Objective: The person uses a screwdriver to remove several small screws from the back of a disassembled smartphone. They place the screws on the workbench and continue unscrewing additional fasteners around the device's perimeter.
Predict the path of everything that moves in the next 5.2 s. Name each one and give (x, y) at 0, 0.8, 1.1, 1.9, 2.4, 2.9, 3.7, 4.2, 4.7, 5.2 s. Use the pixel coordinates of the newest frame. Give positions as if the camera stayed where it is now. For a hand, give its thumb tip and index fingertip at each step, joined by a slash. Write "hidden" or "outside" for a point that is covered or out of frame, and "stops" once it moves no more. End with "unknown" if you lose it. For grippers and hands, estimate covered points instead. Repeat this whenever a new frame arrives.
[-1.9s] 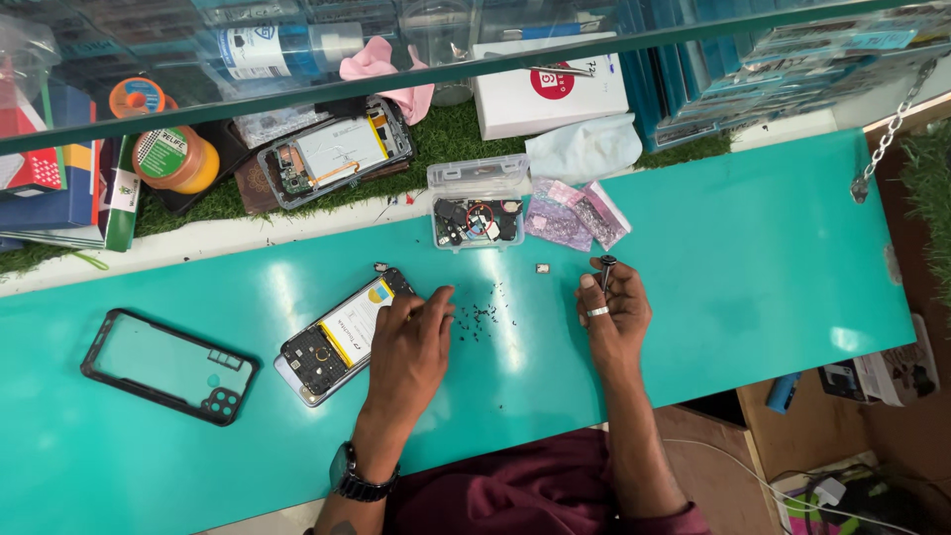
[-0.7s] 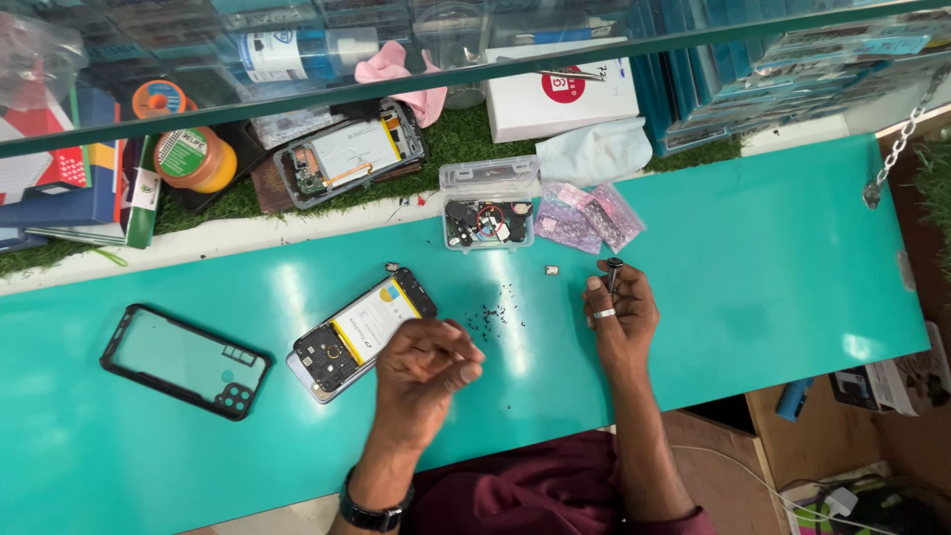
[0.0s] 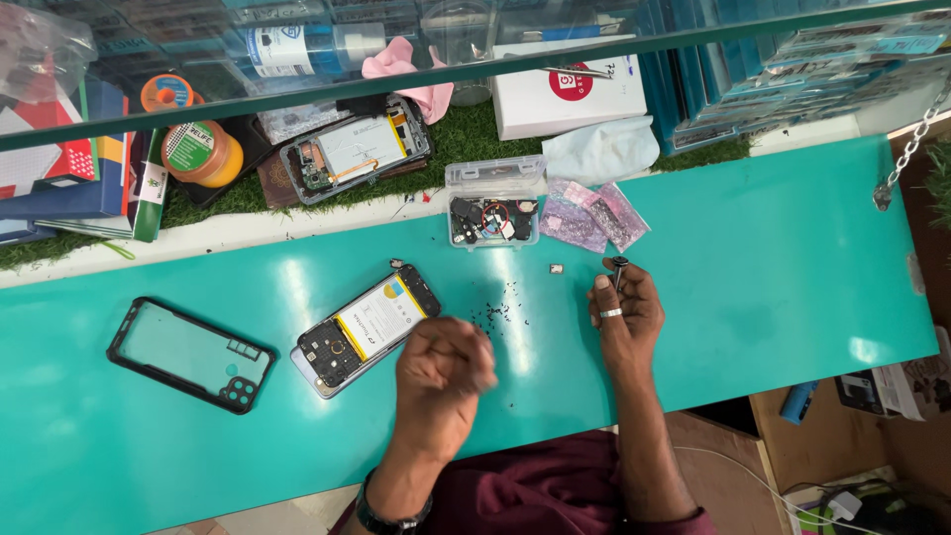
silver precision screwdriver: (618, 276) (615, 278) (615, 278) (614, 277) (614, 277) (614, 277) (589, 396) (589, 388) (636, 315) (644, 313)
left hand: (489, 379)/(465, 332) (469, 342)/(461, 325) (475, 345)/(471, 337) (485, 384)/(465, 353) (506, 433)/(498, 412) (500, 443)/(492, 427) (505, 432)/(491, 420) (509, 427)/(494, 417) (466, 350)/(465, 340) (479, 336)/(475, 328)
right hand: (601, 279)/(606, 265) (597, 281)/(604, 266) (598, 280)/(603, 265) (596, 279)/(604, 264) (596, 279)/(603, 266) (597, 282)/(602, 267) (599, 407)/(660, 358) (602, 393)/(658, 349) (645, 317)/(694, 298) (651, 311)/(694, 297)

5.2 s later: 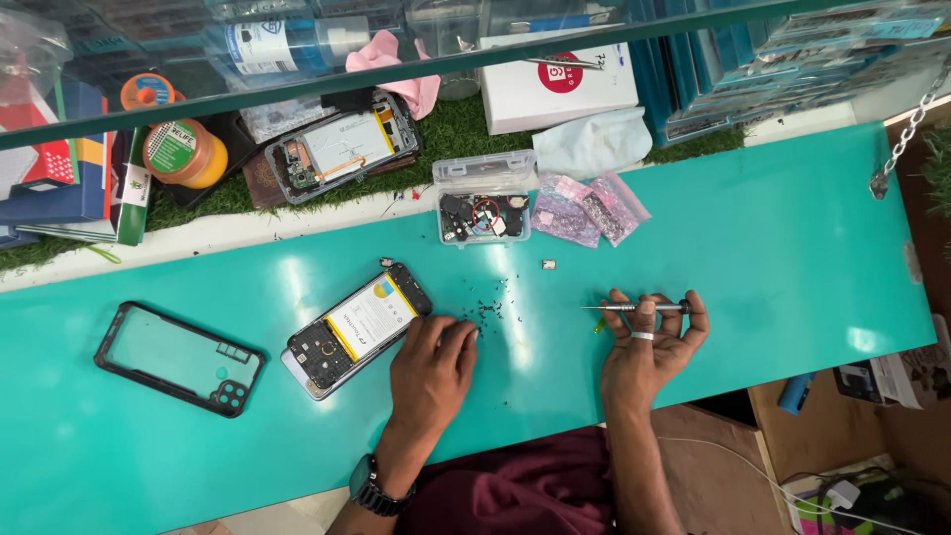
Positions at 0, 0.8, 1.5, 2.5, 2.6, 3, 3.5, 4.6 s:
silver precision screwdriver: (639, 308) (637, 307) (631, 391) (626, 316) stops
left hand: (473, 334)/(468, 326) (470, 369)/(444, 354) (501, 414)/(442, 372) (487, 338)/(476, 335) (487, 336)/(476, 333) (481, 329)/(473, 321) (478, 332)/(465, 324) (467, 420)/(466, 406)
right hand: (645, 305)/(689, 291) (644, 305)/(688, 290) (645, 399)/(715, 360) (633, 313)/(677, 295) stops

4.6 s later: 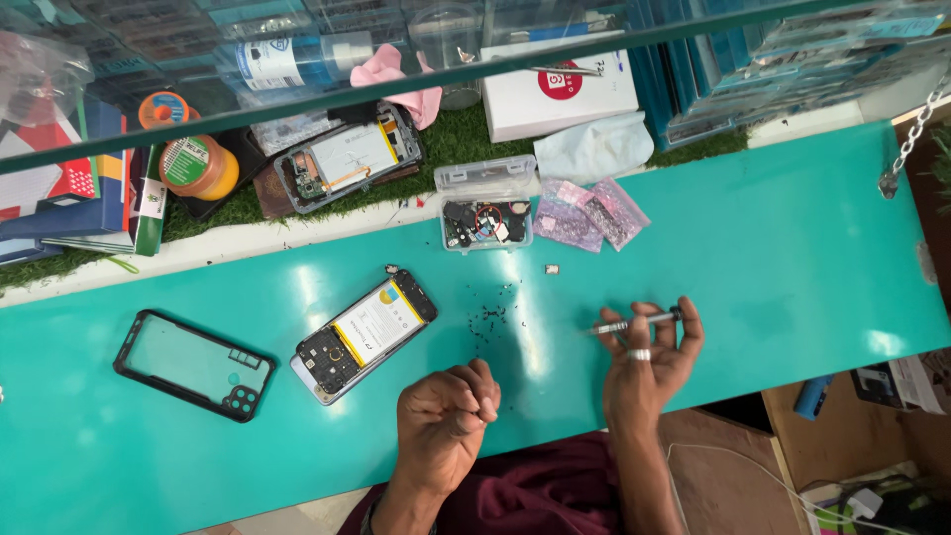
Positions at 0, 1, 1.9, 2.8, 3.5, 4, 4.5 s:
silver precision screwdriver: (635, 322) (601, 402) (425, 264) (422, 269) (423, 263) (482, 237) (583, 276)
left hand: (471, 424)/(470, 410) (514, 440)/(501, 423) (397, 317)/(422, 297) (406, 320)/(427, 307) (407, 322)/(429, 303) (426, 309)/(419, 302) (428, 304)/(410, 293)
right hand: (639, 320)/(684, 297) (614, 413)/(681, 365) (429, 276)/(425, 236) (431, 283)/(424, 246) (432, 279)/(426, 240) (483, 245)/(500, 194) (582, 273)/(624, 236)

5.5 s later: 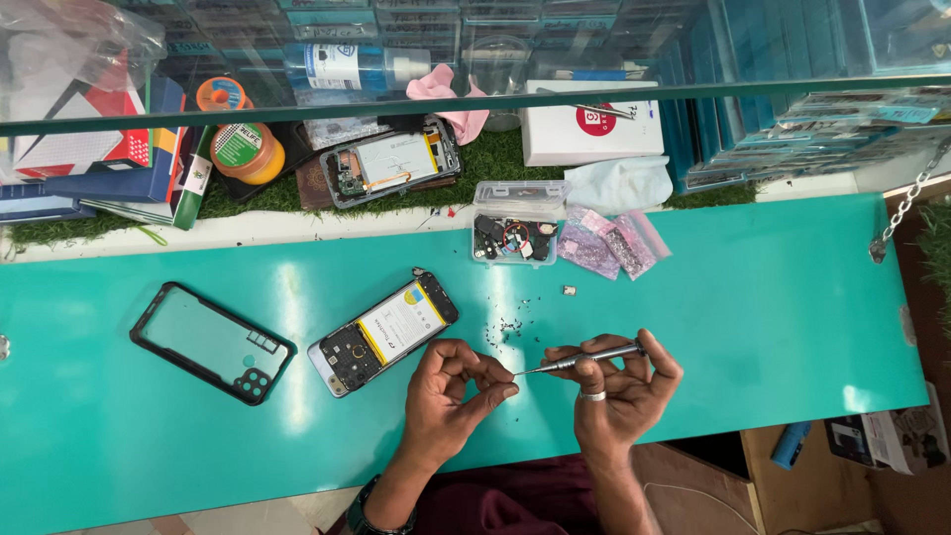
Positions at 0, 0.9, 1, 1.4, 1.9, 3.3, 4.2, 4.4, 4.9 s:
silver precision screwdriver: (584, 358) (581, 357) (581, 358) (511, 328) (440, 255) (419, 265) (422, 275) (409, 281) (406, 244)
left hand: (507, 389)/(476, 360) (506, 384)/(475, 356) (505, 383)/(476, 358) (465, 353)/(446, 333) (421, 292)/(414, 280) (452, 334)/(431, 281) (451, 331)/(429, 284) (451, 331)/(429, 282) (372, 393)/(307, 338)
right hand: (587, 361)/(642, 334) (576, 364)/(637, 337) (571, 365)/(632, 339) (511, 337)/(543, 299) (459, 271)/(466, 233) (444, 280)/(443, 240) (445, 279)/(446, 247) (442, 285)/(435, 253) (448, 258)/(428, 224)

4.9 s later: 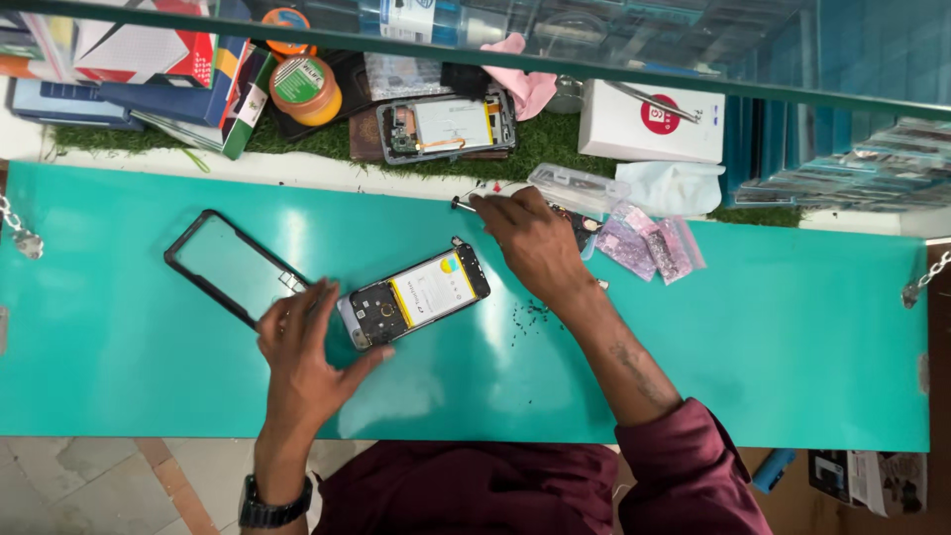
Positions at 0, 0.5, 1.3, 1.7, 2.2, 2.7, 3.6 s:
silver precision screwdriver: (473, 208) (463, 240) stops
opened smartphone with yellow-edged battery: (418, 296) (416, 301) (497, 289) (437, 329) (435, 330) (430, 337) (454, 349)
phone back cover: (349, 320) (352, 320) (334, 348) (476, 310) (525, 312) (549, 305) (479, 337)
left hand: (388, 353)/(334, 288) (384, 348)/(342, 275) (295, 316)/(246, 295) (417, 319)/(437, 311) (417, 312)/(429, 277) (367, 308)/(419, 265) (427, 312)/(431, 264)
right hand: (483, 233)/(470, 196) (466, 314)/(435, 250) (513, 342)/(547, 276) (444, 391)/(492, 319) (536, 321)/(531, 301) (604, 319)/(550, 283) (484, 391)/(479, 326)

